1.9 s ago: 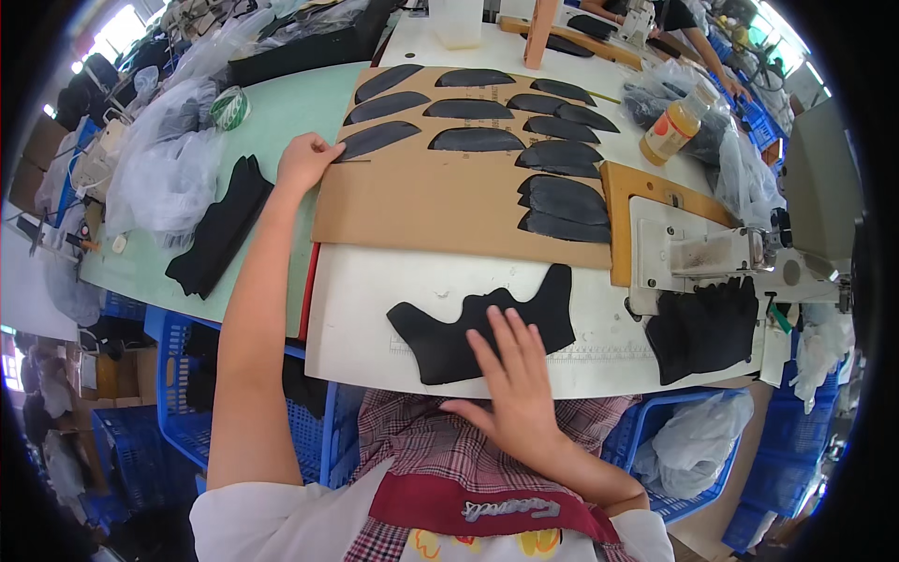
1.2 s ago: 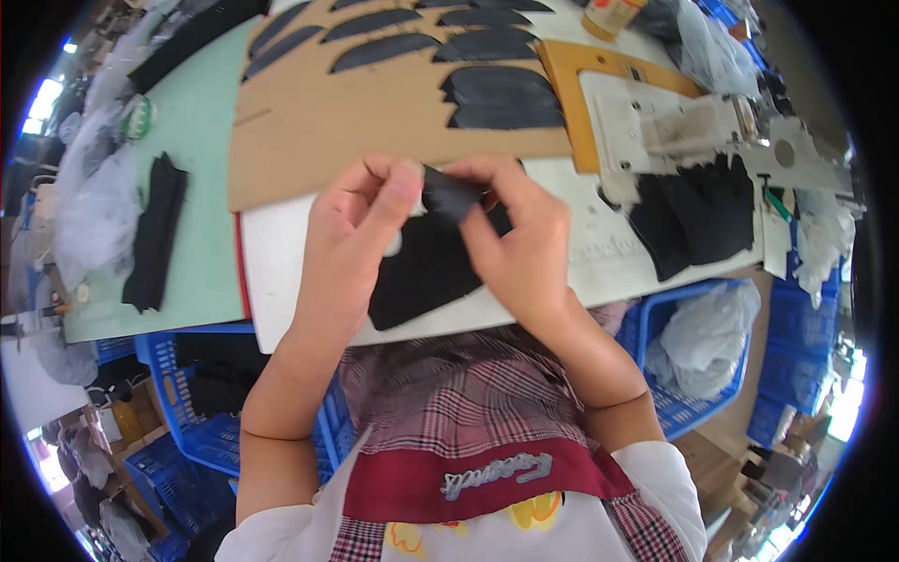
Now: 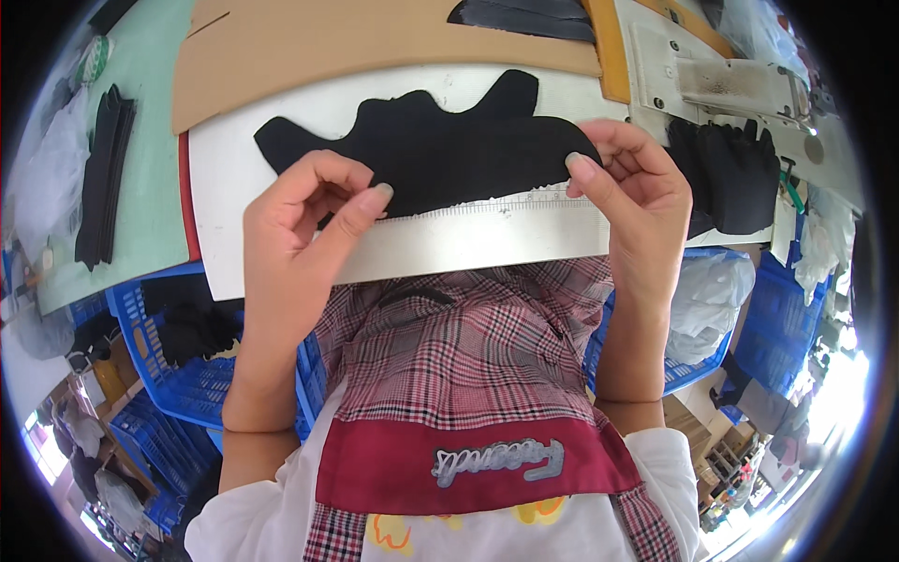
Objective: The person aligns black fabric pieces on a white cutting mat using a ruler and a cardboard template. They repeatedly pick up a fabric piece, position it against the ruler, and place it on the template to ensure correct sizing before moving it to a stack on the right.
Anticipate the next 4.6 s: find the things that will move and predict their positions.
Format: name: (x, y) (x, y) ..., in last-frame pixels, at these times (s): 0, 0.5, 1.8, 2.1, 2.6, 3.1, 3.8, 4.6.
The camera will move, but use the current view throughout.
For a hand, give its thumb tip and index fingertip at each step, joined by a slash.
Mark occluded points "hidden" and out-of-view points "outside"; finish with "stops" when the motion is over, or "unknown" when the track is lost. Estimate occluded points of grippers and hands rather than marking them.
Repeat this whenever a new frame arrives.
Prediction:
large notched black fabric piece: (400, 129) (400, 129) (403, 136) (402, 136) (406, 135) (397, 143) (452, 236) (113, 149)
large notched black fabric piece: hidden hidden hidden hidden hidden hidden (746, 169) (489, 165)
small half-moon black patch: (471, 162) (414, 179) (411, 180) (409, 180) (415, 180) (399, 186) (472, 282) hidden
left hand: (383, 202)/(367, 191) (329, 208)/(315, 199) (332, 201)/(311, 152) (336, 203)/(312, 156) (332, 196)/(312, 141) (414, 298)/(343, 183) (434, 286)/(450, 245) (129, 151)/(90, 143)
right hand: (570, 163)/(577, 133) (504, 167)/(505, 157) (492, 170)/(501, 136) (490, 169)/(501, 138) (494, 173)/(503, 156) (448, 205)/(461, 152) (702, 195)/(730, 181) (433, 254)/(432, 194)

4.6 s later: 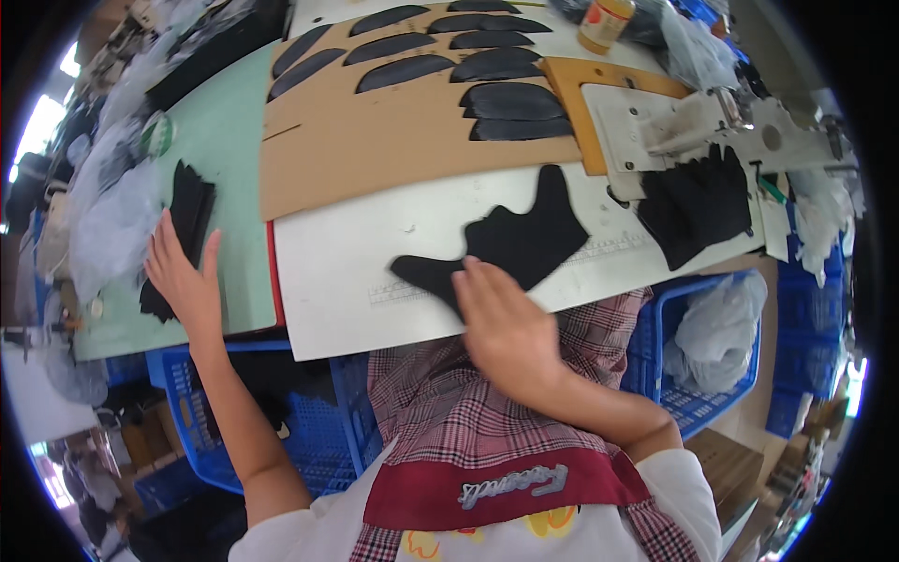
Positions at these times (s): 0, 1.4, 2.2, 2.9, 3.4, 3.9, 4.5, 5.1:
large notched black fabric piece: (508, 246) (487, 242) (487, 242) (487, 242) (487, 242) (487, 242) (487, 242) (457, 238)
small half-moon black patch: (514, 110) (480, 114) (482, 89) (619, 64) (512, 141) (512, 228) (485, 273) (473, 266)
left hand: (206, 230)/(169, 213) (457, 125)/(447, 122) (456, 85)/(450, 100) (444, 118)/(421, 129) (480, 217)/(498, 213) (457, 249)/(454, 243) (409, 309)/(397, 309) (418, 293)/(402, 272)
right hand: (474, 322)/(469, 274) (490, 118)/(489, 112) (485, 102)/(493, 95) (620, 60)/(631, 65) (538, 122)/(547, 86) (549, 198)/(551, 186) (559, 251)/(557, 238) (529, 244)/(529, 219)

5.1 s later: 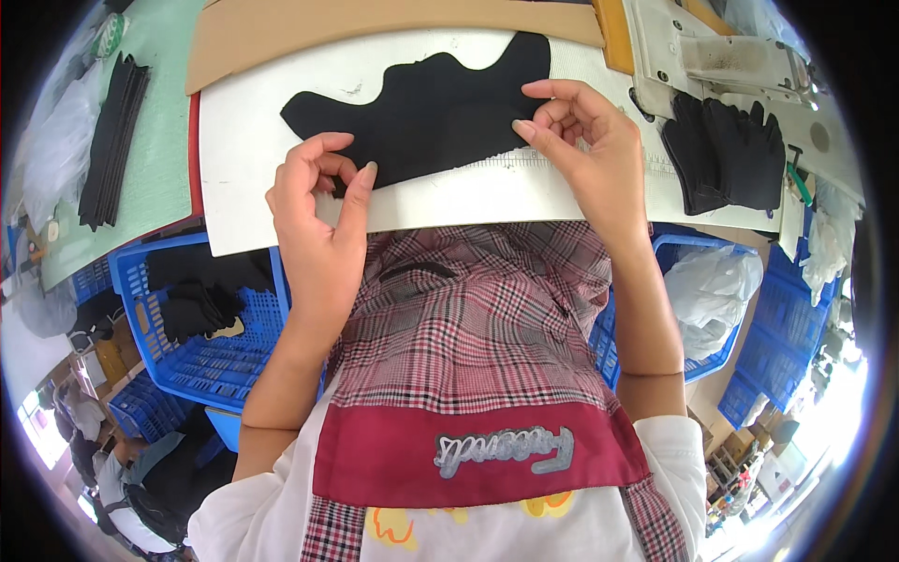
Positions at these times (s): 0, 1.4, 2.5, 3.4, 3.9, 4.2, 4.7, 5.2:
large notched black fabric piece: (424, 105) (431, 106) (437, 110) (82, 124) (115, 122) hidden hidden hidden
large notched black fabric piece: hidden hidden hidden (609, 136) (430, 158) (452, 145) (482, 106) (482, 106)
small half-moon black patch: outside outside outside outside outside outside outside (584, 82)
left hand: (366, 172)/(347, 144) (364, 173)/(343, 142) (429, 256)/(365, 155) (70, 182)/(62, 147) (111, 154)/(96, 140) (423, 229)/(397, 145) (453, 115)/(429, 45) (479, 155)/(490, 152)
right hand: (522, 130)/(527, 99) (515, 130)/(524, 103) (461, 220)/(511, 123) (590, 201)/(579, 148) (448, 99)/(463, 43) (480, 46)/(483, 3) outside (642, 81)/(628, 39)

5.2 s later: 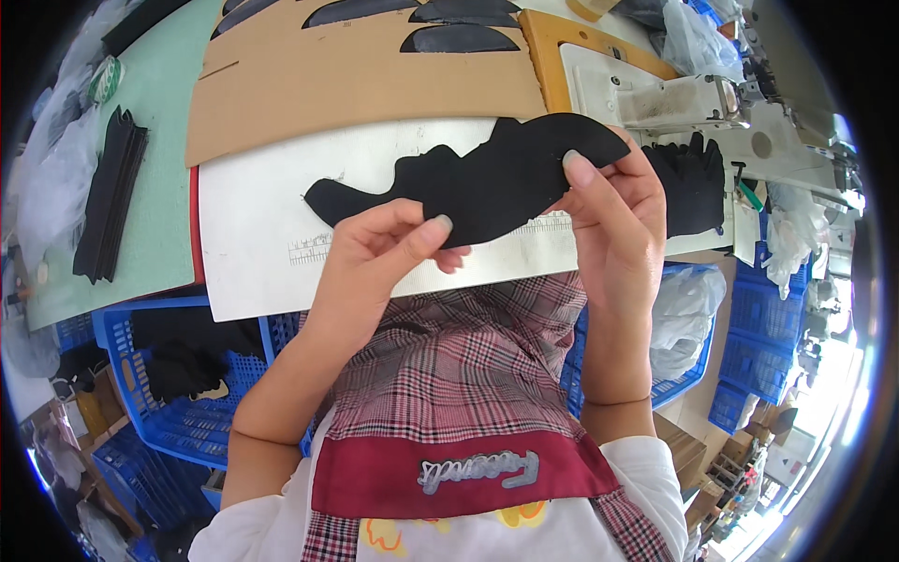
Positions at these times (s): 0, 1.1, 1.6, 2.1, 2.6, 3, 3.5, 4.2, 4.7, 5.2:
large notched black fabric piece: (414, 183) (426, 189) (429, 191) (426, 190) (427, 189) (431, 190) (424, 196) (477, 244) (106, 193) hidden
large notched black fabric piece: hidden hidden hidden hidden hidden hidden hidden (684, 177) (563, 197) (447, 205)
small half-moon black patch: (523, 171) (436, 219) (439, 218) (437, 218) (438, 217) (441, 219) (439, 223) (491, 280) hidden hidden
left hand: (444, 235)/(452, 230) (377, 248)/(356, 221) (382, 246)/(363, 217) (381, 246)/(363, 217) (380, 245)/(362, 218) (385, 245)/(369, 202) (433, 333)/(389, 234) (451, 300)/(475, 248) (90, 209)/(81, 186) (337, 225)/(320, 169)
right hand: (570, 162)/(560, 122) (501, 200)/(505, 189) (501, 198)/(508, 185) (502, 198)/(507, 181) (501, 200)/(507, 184) (505, 205)/(512, 188) (497, 215)/(503, 188) (656, 207)/(678, 190) (545, 264)/(542, 212) (415, 109)/(469, 48)

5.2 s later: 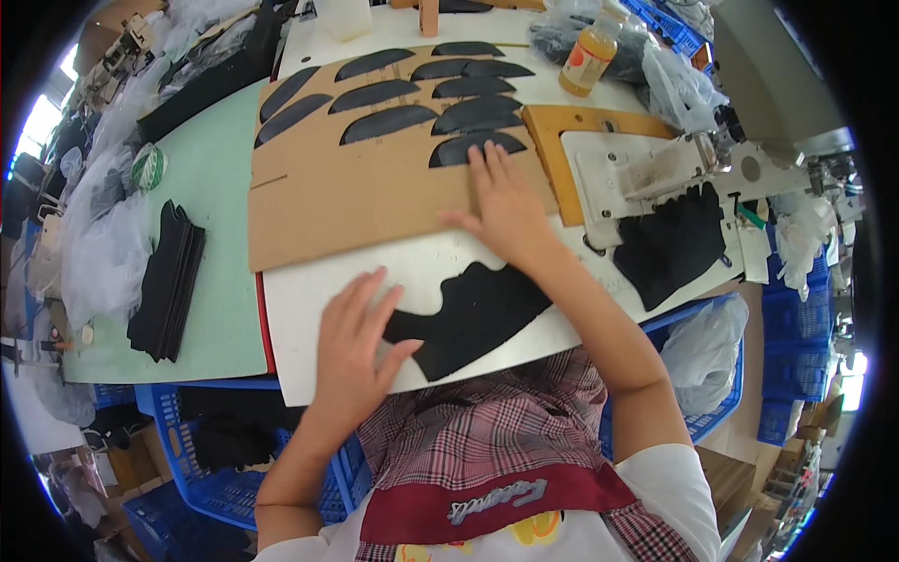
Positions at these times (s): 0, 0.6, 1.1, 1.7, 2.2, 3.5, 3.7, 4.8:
large notched black fabric piece: (478, 312) (478, 312) (478, 312) (478, 312) (478, 312) (462, 291) (462, 291) (446, 293)
small half-moon black patch: (475, 148) (458, 208) (529, 218) (495, 296) (468, 306) (460, 305) (459, 305) (434, 319)
left hand: (393, 324)/(374, 277) (446, 340)/(436, 301) (467, 290)/(460, 257) (445, 316)/(432, 314) (413, 326)/(404, 311) (411, 321)/(398, 298) (409, 320)/(396, 298) (519, 374)/(485, 293)
right hand: (445, 214)/(483, 151) (471, 242)/(465, 221) (548, 230)/(535, 212) (555, 275)/(553, 257) (527, 291)/(529, 278) (514, 288)/(518, 275) (514, 288)/(518, 275) (514, 293)/(515, 284)

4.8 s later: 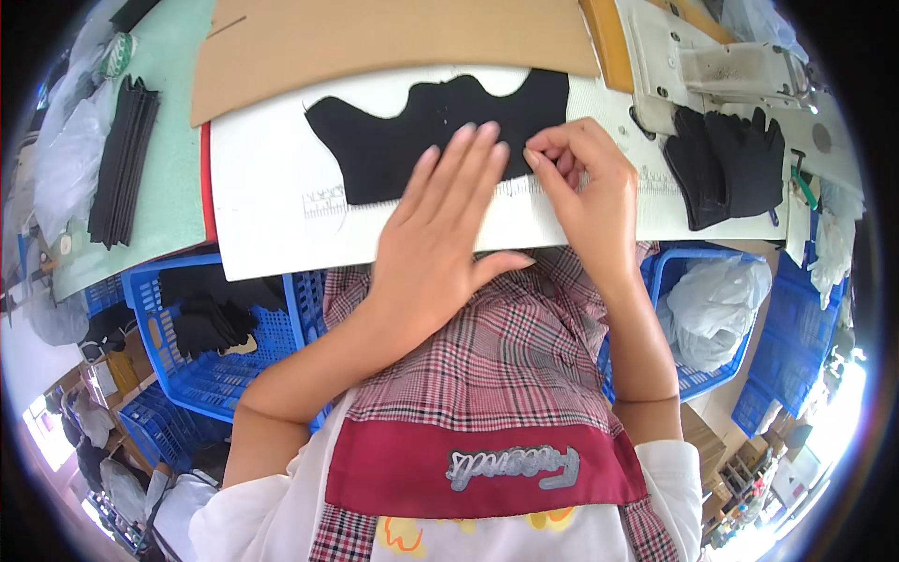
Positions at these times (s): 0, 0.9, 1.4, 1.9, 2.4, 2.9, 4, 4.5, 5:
large notched black fabric piece: (435, 126) (478, 128) (79, 75) (122, 146) hidden hidden hidden hidden hidden
large notched black fabric piece: hidden (756, 160) (761, 162) (475, 145) (490, 148) (490, 148) (490, 148) (490, 148) (488, 141)
small half-moon black patch: (421, 171) (489, 161) hidden hidden hidden hidden hidden hidden hidden
small half-moon black patch: outside outside outside outside outside outside outside outside (606, 62)
left hand: (526, 263)/(496, 146) (481, 261)/(471, 154) (74, 157)/(70, 118) (133, 153)/(105, 140) (332, 74)/(323, 45) outside outside outside (446, 230)/(459, 154)
right hand: (534, 157)/(537, 145) (709, 182)/(742, 171) (749, 212)/(757, 184) (465, 168)/(483, 117) outside outside outside outside (609, 41)/(623, 32)

